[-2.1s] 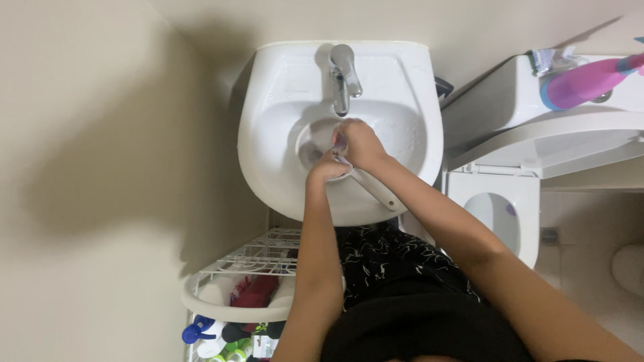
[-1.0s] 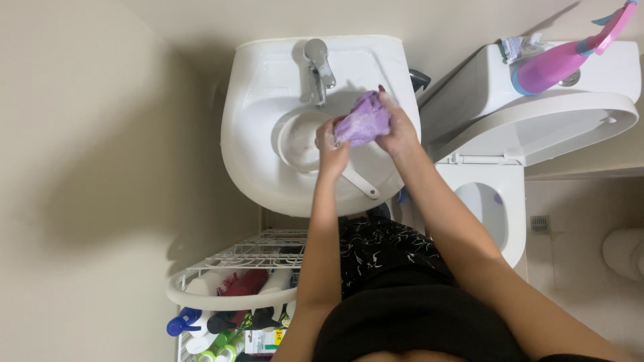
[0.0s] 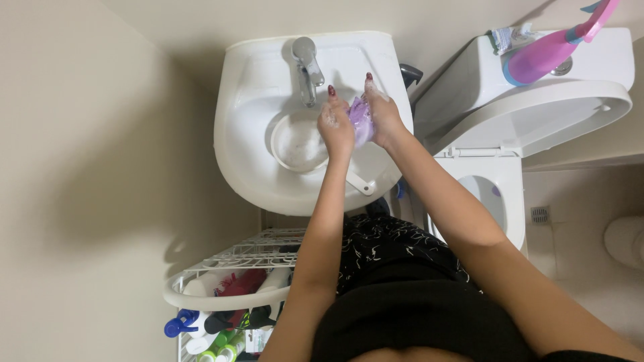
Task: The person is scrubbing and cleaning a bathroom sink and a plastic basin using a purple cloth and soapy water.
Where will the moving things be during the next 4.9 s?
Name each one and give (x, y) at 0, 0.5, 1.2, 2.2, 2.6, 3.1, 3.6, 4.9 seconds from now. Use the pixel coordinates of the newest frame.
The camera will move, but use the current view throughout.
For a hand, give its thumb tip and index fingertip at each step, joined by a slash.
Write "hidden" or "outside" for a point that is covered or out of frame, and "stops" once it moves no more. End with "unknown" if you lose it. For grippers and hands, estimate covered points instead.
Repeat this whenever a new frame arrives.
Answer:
purple cloth: (360, 120) (361, 113) (388, 128) (393, 105) (390, 128) (393, 135) (369, 148) (421, 130)
white plastic dipper with handle: (301, 142) (301, 142) (301, 142) (301, 142) (301, 142) (301, 142) (307, 143) (340, 132)
left hand: (334, 95)/(346, 107) (339, 91)/(349, 100) (376, 148)/(368, 144) (366, 172)/(350, 151) (368, 176)/(346, 150) (357, 174)/(322, 161) (352, 169)/(328, 166) (348, 155)/(360, 174)
right hand: (369, 80)/(359, 91) (364, 77)/(353, 83) (378, 142)/(401, 108) (384, 115)/(413, 83) (386, 127)/(418, 99) (383, 148)/(408, 122) (374, 147)/(374, 125) (446, 107)/(431, 106)

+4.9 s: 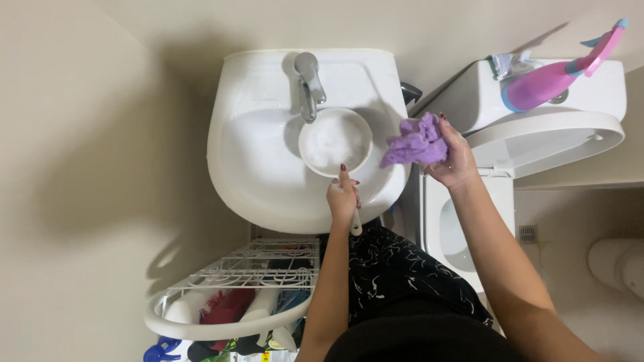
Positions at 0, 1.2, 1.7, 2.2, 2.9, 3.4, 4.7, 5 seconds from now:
purple cloth: (417, 143) (372, 95) (375, 49) (361, 36) (366, 35) (362, 34) (306, 151) (303, 191)
white plastic dipper with handle: (335, 143) (354, 95) (351, 78) (352, 75) (356, 77) (355, 76) (355, 62) (355, 62)
left hand: (343, 166)/(355, 185) (365, 132)/(364, 149) (362, 108)/(362, 126) (363, 103)/(361, 121) (366, 105)/(367, 123) (367, 108)/(366, 121) (306, 190)/(312, 177) (299, 211)/(294, 201)
right hand: (442, 121)/(427, 119) (372, 89)/(364, 80) (393, 35)/(374, 19) (368, 21)/(357, 10) (369, 14)/(363, 4) (366, 9)/(357, 9) (293, 146)/(289, 126) (293, 176)/(290, 174)

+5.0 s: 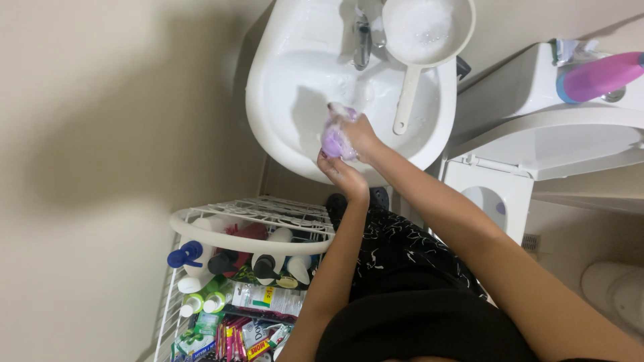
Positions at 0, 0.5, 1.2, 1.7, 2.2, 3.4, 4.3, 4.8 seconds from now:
purple cloth: (338, 136) (368, 106) (349, 136) (252, 74) (257, 120) (368, 126) (386, 143) (316, 145)
left hand: (331, 155)/(326, 147) (338, 151)/(306, 155) (332, 168)/(308, 174) (336, 172)/(316, 173) (352, 167)/(321, 169) (341, 162)/(317, 163) (348, 173)/(313, 175) (343, 190)/(330, 183)
right hand: (333, 117)/(329, 117) (349, 130)/(357, 97) (331, 152)/(336, 137) (240, 93)/(236, 68) (251, 132)/(247, 121) (365, 138)/(361, 125) (372, 147)/(378, 137) (300, 141)/(303, 145)

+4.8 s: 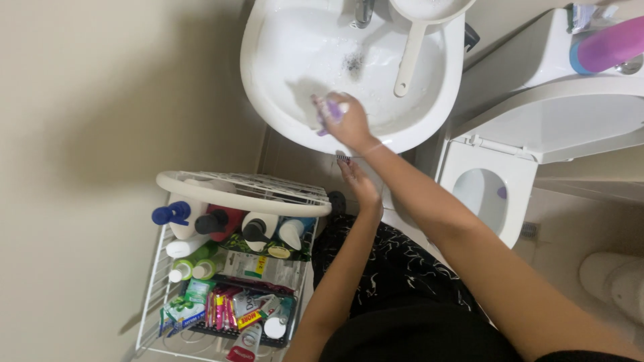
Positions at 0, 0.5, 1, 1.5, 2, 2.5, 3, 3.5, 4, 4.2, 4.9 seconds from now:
purple cloth: (330, 112) (401, 143) (343, 115) (372, 69) (312, 84) (320, 70) (377, 85) (295, 32) (328, 58) (297, 53) (412, 48)
left hand: (354, 163)/(340, 158) (340, 167)/(336, 164) (344, 120)/(311, 133) (344, 120)/(307, 120) (345, 117)/(309, 113) (348, 118)/(314, 108) (349, 123)/(318, 109) (345, 112)/(318, 108) (344, 113)/(316, 106) (344, 113)/(318, 103) (344, 119)/(318, 107)
right hand: (313, 106)/(316, 112) (388, 155)/(384, 148) (336, 125)/(330, 113) (355, 88)/(374, 63) (307, 101)/(298, 83) (310, 83)/(307, 63) (364, 102)/(367, 77) (274, 48)/(287, 19) (326, 67)/(345, 46) (298, 61)/(306, 49) (411, 47)/(434, 56)

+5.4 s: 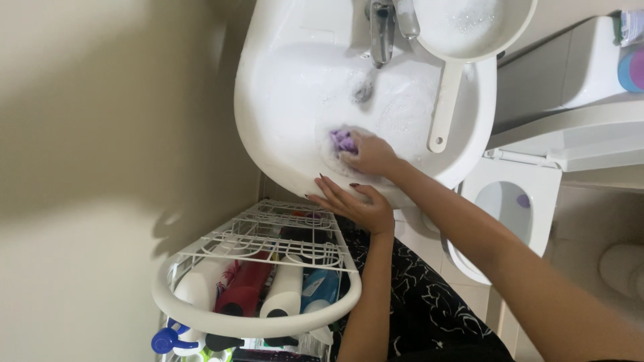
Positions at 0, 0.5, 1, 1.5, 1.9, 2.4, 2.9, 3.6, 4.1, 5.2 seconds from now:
purple cloth: (344, 142) (401, 137) (422, 129) (332, 169) (345, 121) (286, 107) (398, 145) (476, 140) (479, 134) (477, 122)
left hand: (355, 188)/(323, 177) (352, 190)/(321, 180) (348, 186)/(317, 180) (342, 191)/(311, 188) (346, 189)/(316, 184) (354, 189)/(321, 186) (350, 189)/(319, 186) (355, 182)/(315, 197) (356, 184)/(313, 201) (435, 186)/(432, 162)
right hand: (345, 154)/(353, 139) (399, 157)/(394, 119) (437, 161)/(434, 143) (340, 184)/(326, 165) (328, 143)/(353, 104) (294, 128)/(290, 84) (392, 167)/(395, 141) (462, 143)/(481, 129) (465, 136)/(495, 115) (465, 124)/(476, 118)

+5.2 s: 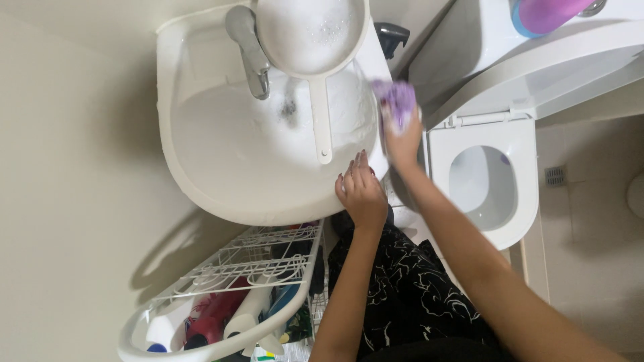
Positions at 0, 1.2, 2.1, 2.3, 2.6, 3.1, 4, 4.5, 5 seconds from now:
purple cloth: (396, 102) (329, 155) (256, 152) (260, 110) (229, 143) (206, 49) (209, 58) (198, 28) (200, 170)
left hand: (371, 174)/(361, 153) (333, 195)/(320, 183) (336, 184)/(298, 189) (341, 185)/(305, 184) (347, 185)/(307, 181) (333, 187)/(302, 185) (334, 186)/(306, 181) stops
right hand: (384, 108)/(397, 97) (331, 179)/(326, 141) (255, 169)/(246, 139) (251, 125)/(260, 93) (230, 157)/(235, 136) (218, 59)/(207, 38) (228, 91)/(202, 69) (207, 60)/(187, 22) (211, 199)/(197, 188)

